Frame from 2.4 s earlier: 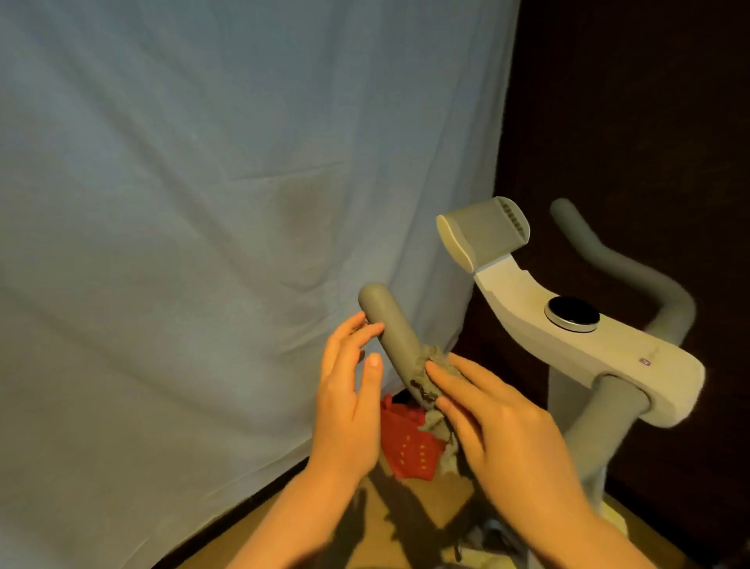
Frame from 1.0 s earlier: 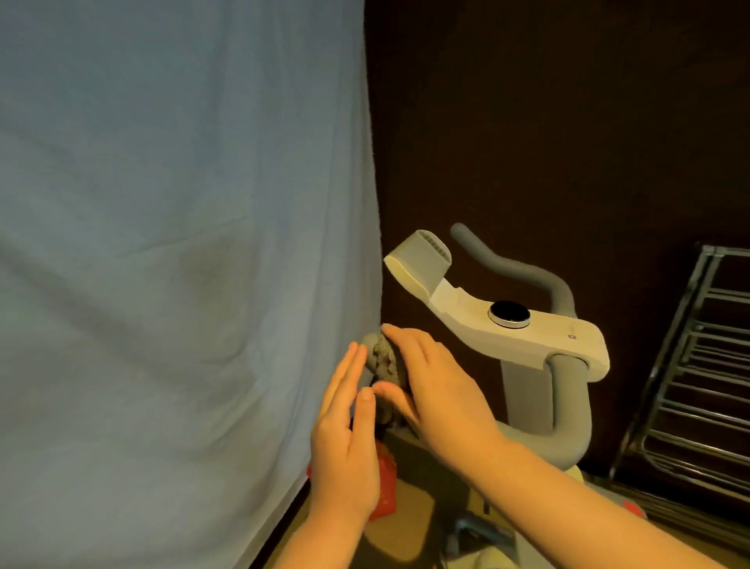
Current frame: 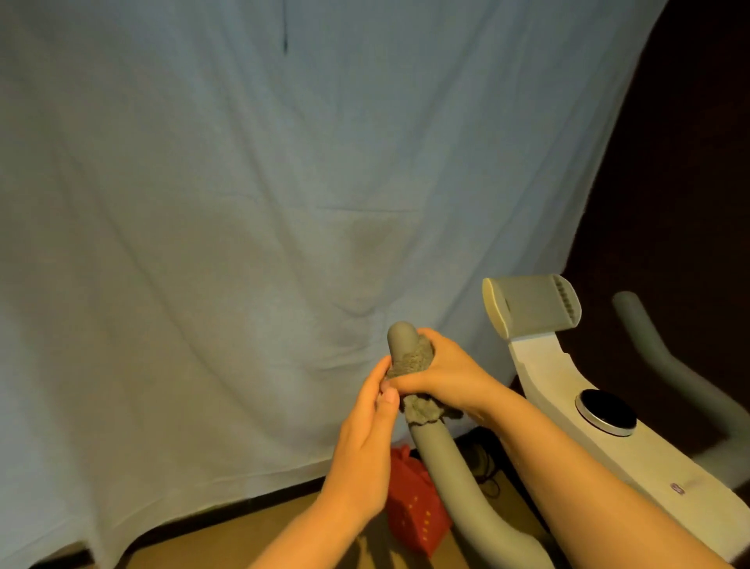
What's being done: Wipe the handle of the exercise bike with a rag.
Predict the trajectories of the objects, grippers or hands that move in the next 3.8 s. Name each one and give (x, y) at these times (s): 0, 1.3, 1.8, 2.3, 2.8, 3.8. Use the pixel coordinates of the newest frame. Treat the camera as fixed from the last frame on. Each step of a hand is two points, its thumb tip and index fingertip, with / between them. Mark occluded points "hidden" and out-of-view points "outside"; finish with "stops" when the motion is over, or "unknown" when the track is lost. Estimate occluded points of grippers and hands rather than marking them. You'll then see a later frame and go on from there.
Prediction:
grey rag: (417, 373) (406, 328) (416, 370) (465, 479) (497, 512) (608, 516)
left hand: (396, 384)/(395, 351) (374, 327)/(393, 312) (384, 348)/(400, 311) (425, 424)/(470, 413) (462, 459)/(492, 488) (526, 460)/(544, 464)
right hand: (387, 389)/(398, 352) (375, 337)/(393, 310) (381, 358)/(424, 357) (451, 462)/(473, 453) (491, 501)/(503, 476) (586, 518)/(581, 489)

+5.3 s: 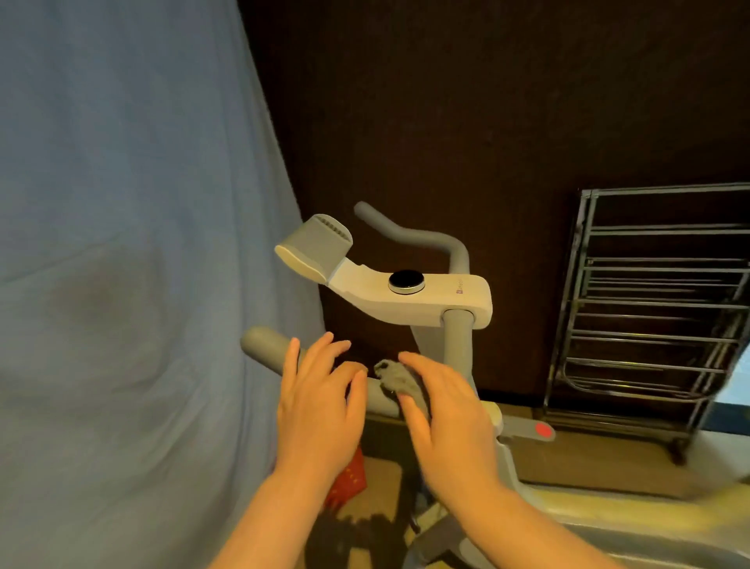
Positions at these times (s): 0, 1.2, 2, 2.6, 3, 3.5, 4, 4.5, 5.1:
grey rag: (401, 381) (275, 347) (310, 355) (279, 343) (279, 346) (338, 371) (458, 347) (472, 349) (440, 319)
left hand: (357, 369)/(367, 375) (253, 346)/(264, 310) (252, 345)/(276, 322) (256, 345)/(274, 316) (256, 348)/(268, 316) (271, 350)/(277, 318) (411, 378)/(416, 387) (451, 318)/(460, 323) (438, 327)/(435, 324)
right hand: (397, 392)/(393, 354) (265, 354)/(275, 317) (298, 366)/(310, 351) (275, 353)/(287, 312) (277, 363)/(280, 316) (357, 422)/(337, 363) (454, 353)/(465, 324) (465, 349)/(477, 323) (455, 328)/(438, 302)

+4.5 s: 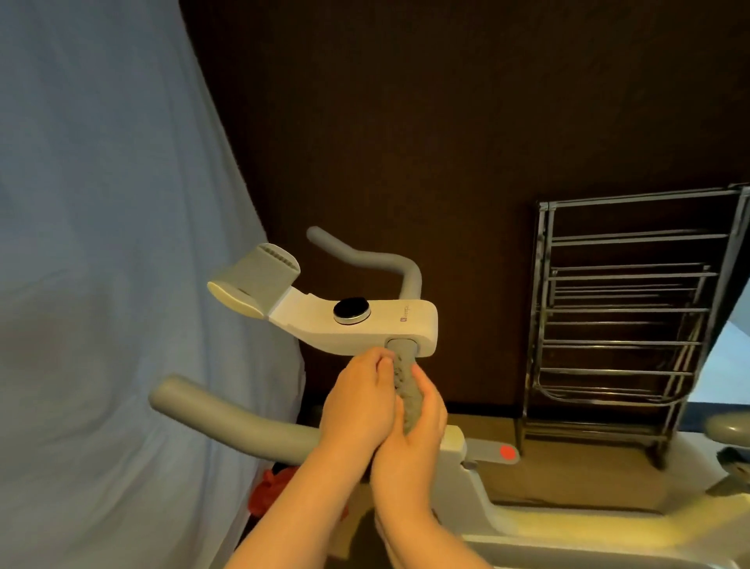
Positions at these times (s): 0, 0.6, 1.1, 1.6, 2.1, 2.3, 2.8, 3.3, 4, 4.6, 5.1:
grey rag: (405, 386) (379, 352) (397, 311) (401, 305) (432, 312) (417, 306) (396, 313) (392, 305) (383, 311) (388, 330) (425, 298)
left hand: (385, 353)/(398, 356) (373, 363)/(374, 358) (399, 317)/(399, 307) (402, 325)/(393, 295) (411, 332)/(399, 292) (410, 330)/(399, 293) (388, 326)/(367, 302) (380, 329)/(345, 309) (374, 334)/(347, 326) (364, 340)/(346, 318) (375, 333)/(361, 310)
right hand: (398, 386)/(410, 357) (395, 360)/(377, 334) (402, 311)/(388, 296) (409, 305)/(396, 288) (426, 312)/(429, 293) (417, 307)/(406, 290) (402, 315)/(378, 302) (401, 309)/(373, 304) (389, 309)/(367, 302) (407, 338)/(377, 326) (428, 302)/(415, 284)

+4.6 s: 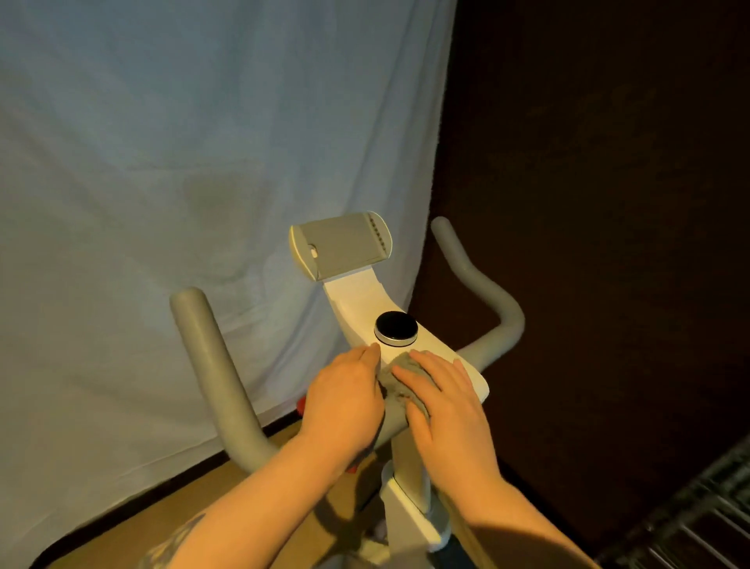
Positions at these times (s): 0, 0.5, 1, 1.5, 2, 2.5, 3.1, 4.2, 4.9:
grey rag: (402, 379) (475, 376) (434, 352) (421, 353) (378, 330) (394, 336) (397, 399) (296, 459) (281, 457)
left hand: (377, 368)/(381, 334) (385, 372)/(394, 338) (396, 368)/(390, 328) (382, 359)/(361, 315) (375, 357)/(363, 312) (377, 357)/(365, 312) (360, 379)/(370, 352) (262, 436)/(262, 389) (256, 444)/(266, 391)
right hand: (416, 402)/(393, 366) (477, 383)/(472, 352) (437, 356)/(433, 330) (421, 360)/(418, 318) (377, 327)/(361, 320) (398, 344)/(377, 321) (403, 422)/(380, 395) (301, 486)/(287, 432) (278, 470)/(279, 435)

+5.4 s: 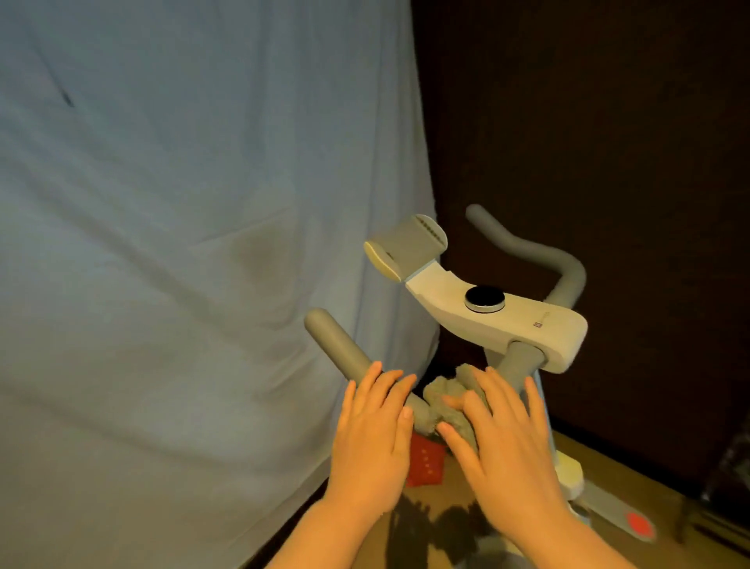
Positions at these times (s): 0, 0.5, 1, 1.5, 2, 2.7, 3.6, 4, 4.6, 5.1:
grey rag: (450, 402) (429, 409) (388, 384) (399, 381) (344, 337) (349, 339) (353, 360) (347, 347) (319, 323) (321, 330)
left hand: (404, 399)/(415, 366) (402, 402)/(416, 365) (367, 364)/(376, 367) (336, 347)/(360, 339) (314, 330)/(333, 304) (317, 326)/(336, 299) (324, 328)/(339, 295) (319, 333)/(321, 298) (310, 325)/(318, 293) (311, 325)/(316, 294)
right hand: (446, 423)/(446, 406) (413, 406)/(416, 379) (384, 382)/(405, 387) (379, 378)/(401, 365) (339, 335)/(357, 314) (345, 347)/(353, 321) (353, 370)/(359, 317) (346, 350)/(361, 312) (314, 329)/(324, 293) (323, 323)/(331, 301)

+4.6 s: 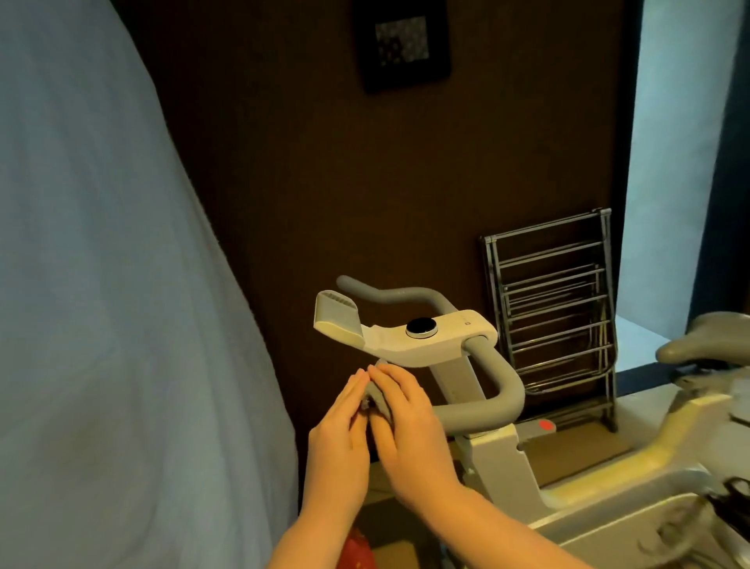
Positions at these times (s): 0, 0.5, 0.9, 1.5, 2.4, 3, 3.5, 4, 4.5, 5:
grey rag: (376, 397) (388, 399) (391, 397) (470, 384) (494, 368) (493, 375) (488, 372) (492, 385) (484, 368) (491, 378)
left hand: (363, 409)/(366, 365) (364, 408)/(365, 366) (365, 405)/(367, 365) (404, 404)/(399, 388) (459, 416)/(471, 431) (465, 417)/(470, 453) (479, 401)/(467, 425) (485, 416)/(478, 420) (482, 409)/(473, 418) (471, 392)/(459, 404)
right hand: (371, 408)/(365, 365) (386, 391)/(380, 366) (392, 399)/(384, 367) (476, 442)/(455, 392) (493, 365)/(488, 337) (491, 368)/(485, 341) (488, 369)/(480, 351) (487, 385)/(479, 368) (490, 353)/(482, 357) (493, 379)/(477, 365)

